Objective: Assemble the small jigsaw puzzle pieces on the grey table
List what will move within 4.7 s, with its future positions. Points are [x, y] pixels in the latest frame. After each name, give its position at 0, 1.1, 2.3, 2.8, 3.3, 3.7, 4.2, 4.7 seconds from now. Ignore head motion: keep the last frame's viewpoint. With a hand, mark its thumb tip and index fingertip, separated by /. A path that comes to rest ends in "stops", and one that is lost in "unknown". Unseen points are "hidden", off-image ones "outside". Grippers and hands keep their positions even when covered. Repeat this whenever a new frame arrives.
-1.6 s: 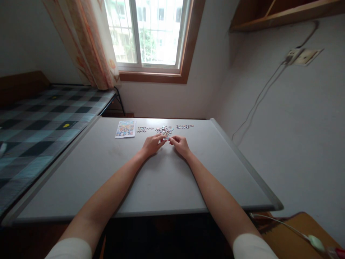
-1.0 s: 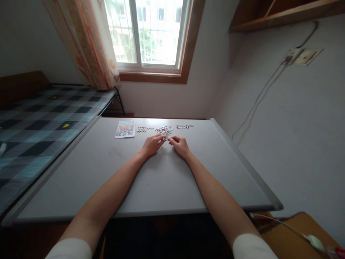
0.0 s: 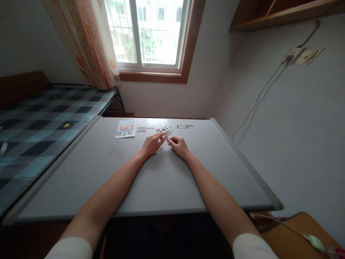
left hand: [165, 139]/[167, 134] [164, 139]/[165, 140] [164, 140]/[165, 140] stops

